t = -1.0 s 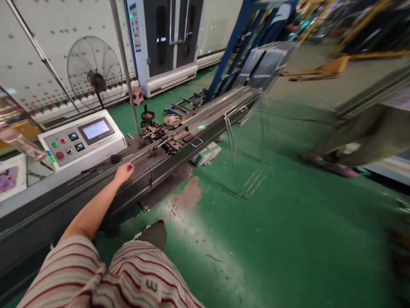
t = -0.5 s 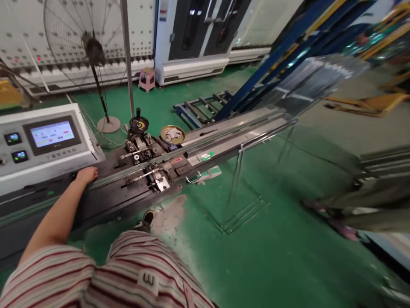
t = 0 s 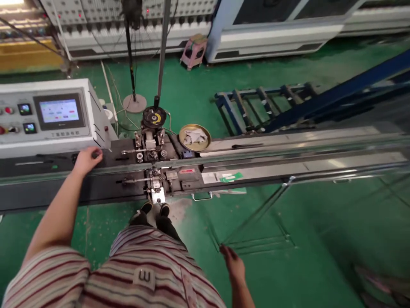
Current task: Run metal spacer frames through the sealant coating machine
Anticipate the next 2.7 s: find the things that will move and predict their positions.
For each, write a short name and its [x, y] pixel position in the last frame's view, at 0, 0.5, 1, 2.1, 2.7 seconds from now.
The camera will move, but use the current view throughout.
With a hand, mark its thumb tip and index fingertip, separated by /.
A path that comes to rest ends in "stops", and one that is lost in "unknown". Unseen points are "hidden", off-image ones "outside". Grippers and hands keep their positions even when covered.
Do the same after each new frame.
thin metal scraper tool: [96, 154] [149, 189] [158, 154] [147, 153] [140, 147]
left hand: [104, 158]/[103, 155] [147, 193]/[151, 190] [110, 176]/[104, 168] [110, 176]/[107, 169] [107, 178]/[105, 173]

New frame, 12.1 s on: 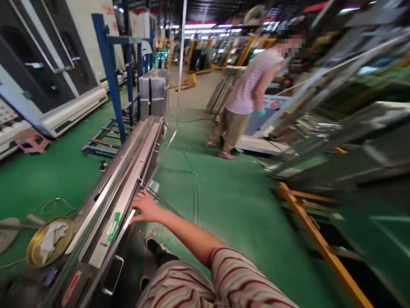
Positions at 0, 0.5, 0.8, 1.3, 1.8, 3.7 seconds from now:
large rectangular metal spacer frame: [168, 147] [140, 141] [128, 169] [118, 182] [101, 208] [78, 209]
right hand: [130, 225]/[134, 212] [123, 178]/[125, 173] [129, 160]/[133, 152] [133, 159]/[138, 152] [122, 179]/[128, 168] [73, 223]/[76, 228]

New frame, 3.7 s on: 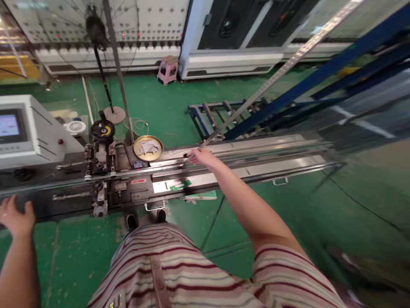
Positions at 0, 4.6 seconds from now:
large rectangular metal spacer frame: [204, 145] [141, 158]
left hand: [31, 199]/[20, 190] [11, 225]/outside
right hand: [190, 151]/[187, 156] [130, 165]/[128, 169]

